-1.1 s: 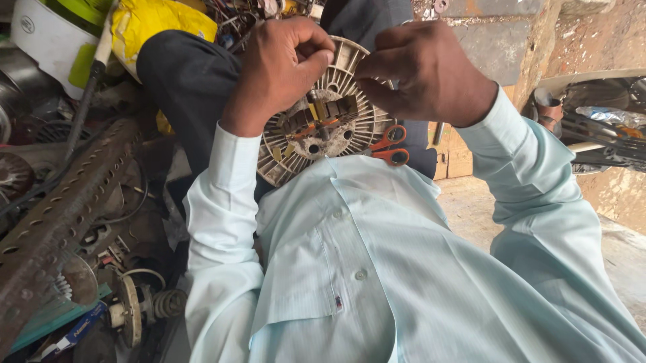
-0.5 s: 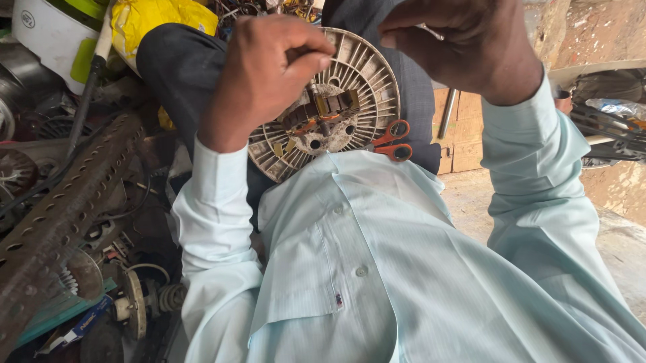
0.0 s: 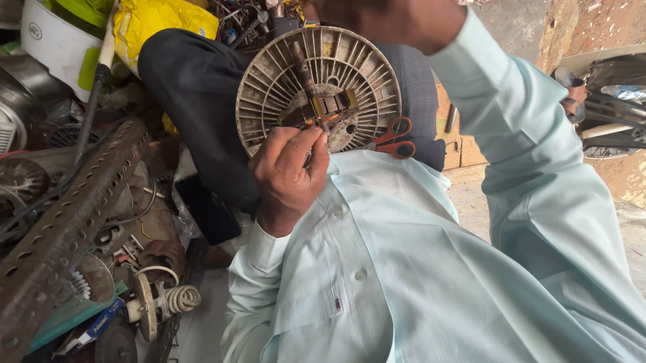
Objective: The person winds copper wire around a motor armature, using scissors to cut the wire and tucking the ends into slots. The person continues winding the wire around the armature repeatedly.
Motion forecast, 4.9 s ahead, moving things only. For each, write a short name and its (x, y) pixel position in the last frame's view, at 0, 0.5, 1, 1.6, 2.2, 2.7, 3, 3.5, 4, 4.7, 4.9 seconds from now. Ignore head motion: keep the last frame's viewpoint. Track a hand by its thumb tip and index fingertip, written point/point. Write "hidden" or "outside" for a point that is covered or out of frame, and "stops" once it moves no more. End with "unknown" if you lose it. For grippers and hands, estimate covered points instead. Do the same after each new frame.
thin copper wire: (317, 76) (320, 69) (317, 107) (313, 92) (336, 110) (339, 50) (333, 114) (331, 131) (352, 75) (377, 49) (340, 66)
left hand: (326, 133)/(318, 128) (317, 133)/(312, 115) (316, 123)/(311, 115) (325, 123)/(319, 109) (321, 73)/(313, 66) (329, 81)/(310, 77) (333, 118)/(329, 108) (322, 95)/(316, 85) (307, 97)/(303, 89) (355, 62)/(348, 64) (323, 48)/(317, 46)

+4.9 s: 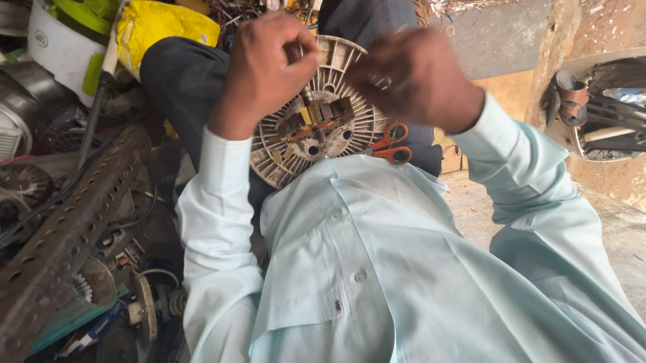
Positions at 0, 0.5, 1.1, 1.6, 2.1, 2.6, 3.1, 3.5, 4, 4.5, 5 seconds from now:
thin copper wire: (333, 69) (332, 111) (331, 67) (317, 62) (313, 83) (308, 98) (319, 123) (328, 116) (331, 97) (326, 62) (321, 51)
left hand: (316, 51)/(310, 49) (312, 83)/(314, 78) (326, 82)/(307, 74) (299, 99)/(287, 96) (313, 107)/(300, 107) (318, 134)/(312, 129) (316, 132)/(317, 127) (315, 75)/(304, 69) (325, 80)/(310, 69) (326, 81)/(308, 72) (305, 87)/(292, 86)
right hand: (360, 80)/(356, 75) (364, 147)/(354, 137) (355, 64)/(349, 54) (332, 50)/(330, 44) (320, 54)/(314, 47) (330, 84)/(312, 71) (339, 114)/(327, 111) (360, 141)/(348, 139) (359, 103)/(353, 100) (347, 74)/(342, 72) (335, 50)/(335, 41)

